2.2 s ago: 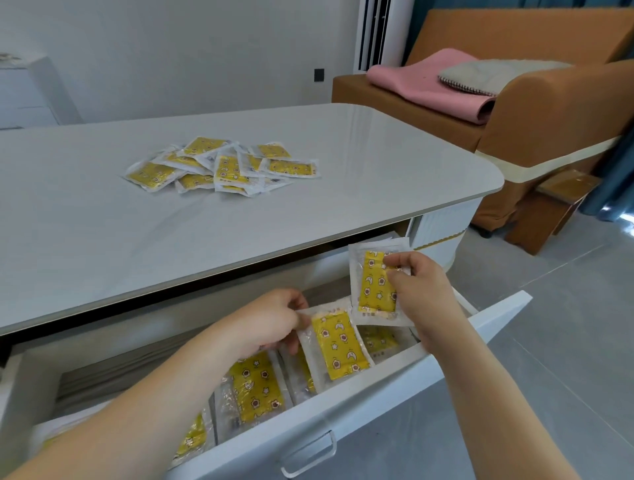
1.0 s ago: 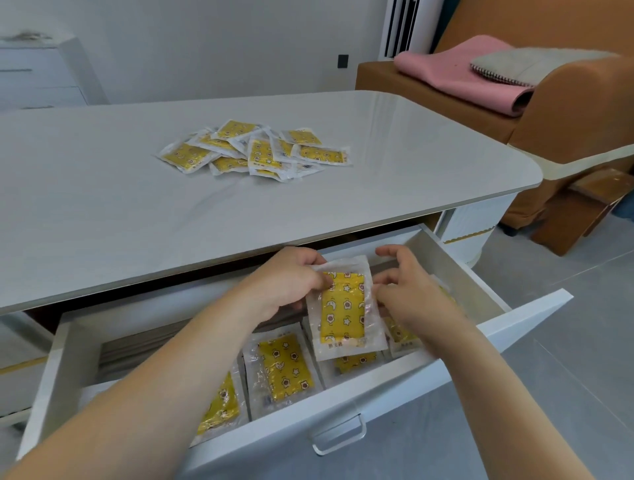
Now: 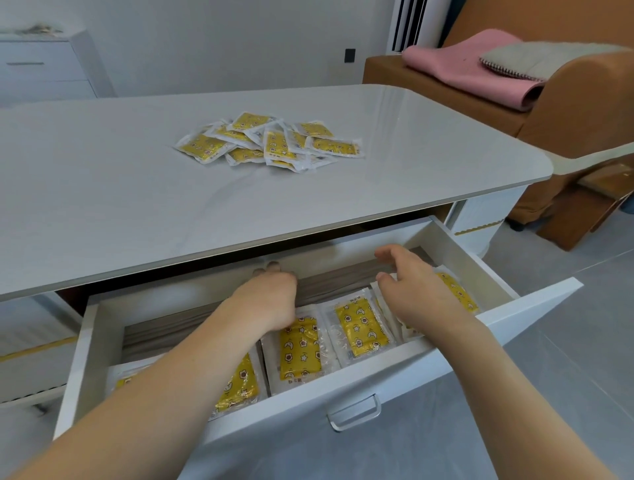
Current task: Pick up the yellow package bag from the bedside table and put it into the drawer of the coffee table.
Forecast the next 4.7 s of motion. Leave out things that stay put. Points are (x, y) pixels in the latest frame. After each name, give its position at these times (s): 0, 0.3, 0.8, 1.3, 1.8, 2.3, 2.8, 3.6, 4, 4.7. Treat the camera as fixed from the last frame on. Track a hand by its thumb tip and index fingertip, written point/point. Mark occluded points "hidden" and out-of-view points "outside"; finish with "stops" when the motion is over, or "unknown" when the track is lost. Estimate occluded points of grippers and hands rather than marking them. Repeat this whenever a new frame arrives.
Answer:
yellow packet: (300, 347) (363, 322) (363, 322) (363, 322) (363, 322) (363, 322) hidden hidden hidden hidden
left hand: (280, 307)/(288, 294) (380, 231)/(376, 234) unknown
right hand: (381, 268)/(375, 245) (428, 243)/(428, 220) unknown

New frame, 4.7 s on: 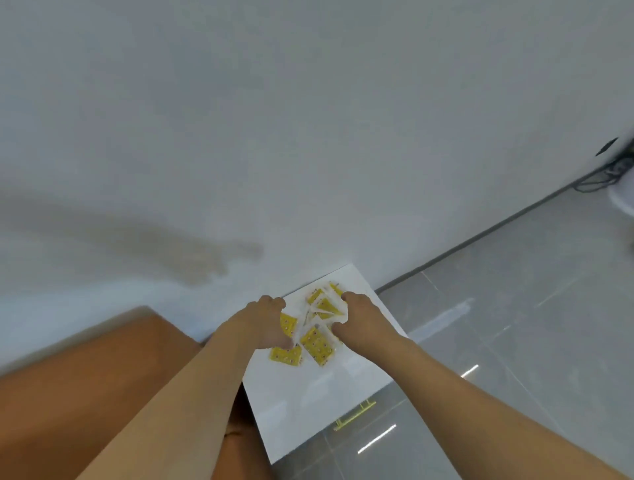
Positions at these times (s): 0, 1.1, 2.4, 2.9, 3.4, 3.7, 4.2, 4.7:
small stack of yellow packets: (286, 339) (296, 359) (424, 250) outside outside hidden hidden hidden
small stack of yellow packets: (317, 344) (325, 337) outside hidden hidden hidden hidden hidden
left hand: (292, 345)/(282, 303) (287, 365)/(278, 332) (575, 274)/(533, 257) unknown
right hand: (336, 324)/(342, 294) (328, 339)/(330, 324) outside unknown

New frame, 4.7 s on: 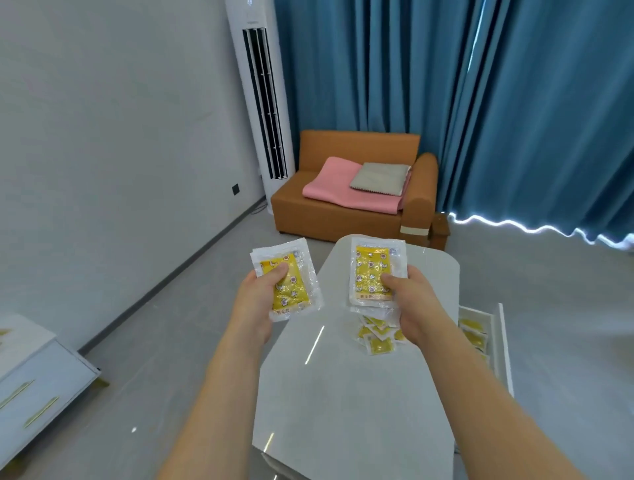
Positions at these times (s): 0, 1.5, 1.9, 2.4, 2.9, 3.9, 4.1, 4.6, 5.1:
small stack of yellow packets: (286, 281) (426, 321) (436, 369) (409, 395) (413, 409) (413, 439) stops
small stack of yellow packets: (375, 274) (572, 266) (515, 318) (487, 351) (482, 361) (476, 368) (475, 372) (487, 356) (481, 317)
yellow packet: hidden hidden hidden hidden hidden hidden hidden (489, 359) (480, 333)
left hand: (287, 266)/(284, 264) (538, 279)/(520, 276) (505, 343)/(499, 340) (480, 393)/(475, 390) (471, 412)/(475, 405) (466, 437)/(465, 436) (468, 434)/(467, 435) (479, 361)/(477, 363) (465, 334)/(466, 333)
right hand: (381, 278)/(382, 266) (581, 267)/(574, 260) (519, 319)/(517, 311) (489, 354)/(487, 342) (484, 364)/(481, 352) (478, 367)/(474, 357) (477, 367)/(472, 361) (482, 351)/(476, 345) (479, 307)/(473, 308)

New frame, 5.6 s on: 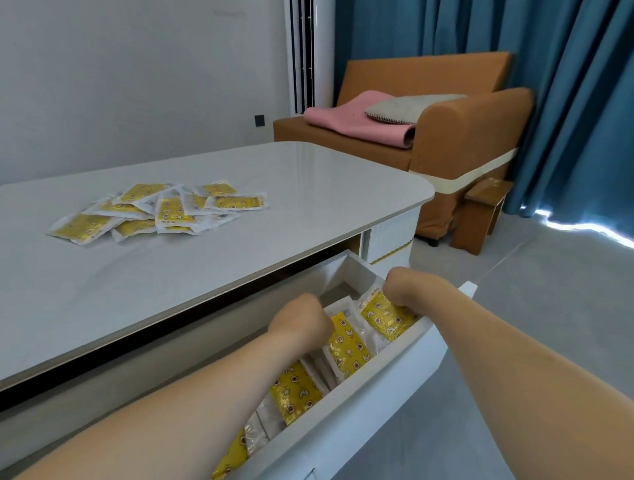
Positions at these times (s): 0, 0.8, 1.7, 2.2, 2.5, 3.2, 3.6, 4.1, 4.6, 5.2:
left hand: (315, 319)/(319, 319) (281, 249)/(284, 229) unknown
right hand: (393, 284)/(390, 288) (351, 236)/(351, 225) unknown

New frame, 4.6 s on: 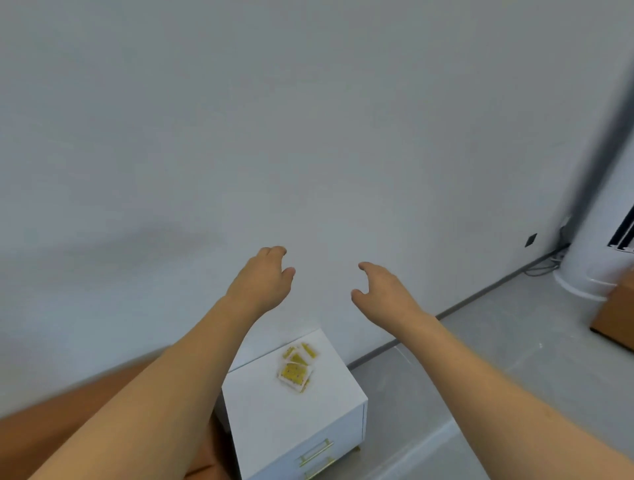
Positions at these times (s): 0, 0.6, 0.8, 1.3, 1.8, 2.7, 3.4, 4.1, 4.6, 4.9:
bunch of yellow packets: (294, 374) (296, 371) (300, 377) (273, 390) (269, 395) (274, 306) (460, 303) outside hidden hidden
bunch of yellow packets: (298, 359) (298, 359) (298, 359) (294, 364) (297, 383) (326, 309) (578, 343) outside hidden hidden
left hand: (291, 265)/(282, 247) (295, 368)/(285, 351) (301, 379)/(295, 349) (268, 385)/(267, 372) (265, 389)/(263, 376) (270, 307)/(263, 294) (468, 310)/(463, 296) outside unknown
right hand: (355, 289)/(362, 261) (319, 346)/(323, 336) (320, 363)/(324, 353) (293, 363)/(301, 355) (291, 384)/(306, 370) (322, 309)/(323, 304) (587, 346)/(572, 331) outside unknown

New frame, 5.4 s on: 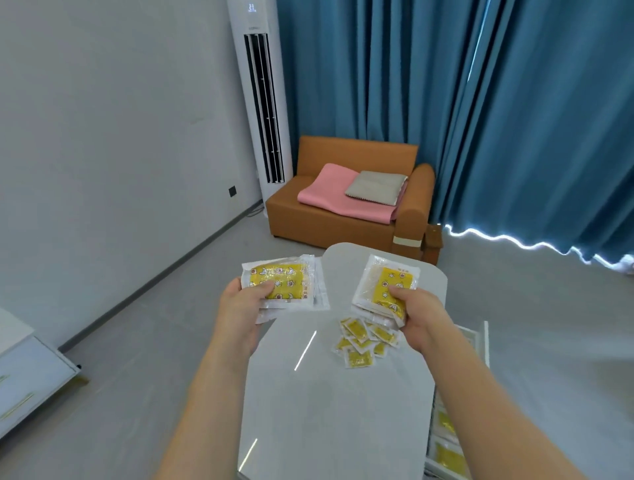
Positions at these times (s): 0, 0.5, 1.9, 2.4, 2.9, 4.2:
bunch of yellow packets: (280, 282) (427, 294) (465, 372) (461, 374) (448, 370) (464, 425)
bunch of yellow packets: (388, 289) (520, 295) (495, 360) (488, 354) (483, 352) (458, 396)
left hand: (274, 286)/(270, 276) (422, 295)/(412, 285) (458, 370)/(453, 361) (455, 373)/(454, 369) (449, 372)/(438, 369) (450, 402)/(444, 396)
right hand: (385, 291)/(384, 290) (518, 295)/(513, 293) (497, 361)/(494, 358) (489, 355)/(488, 352) (486, 354)/(482, 350) (460, 389)/(454, 386)

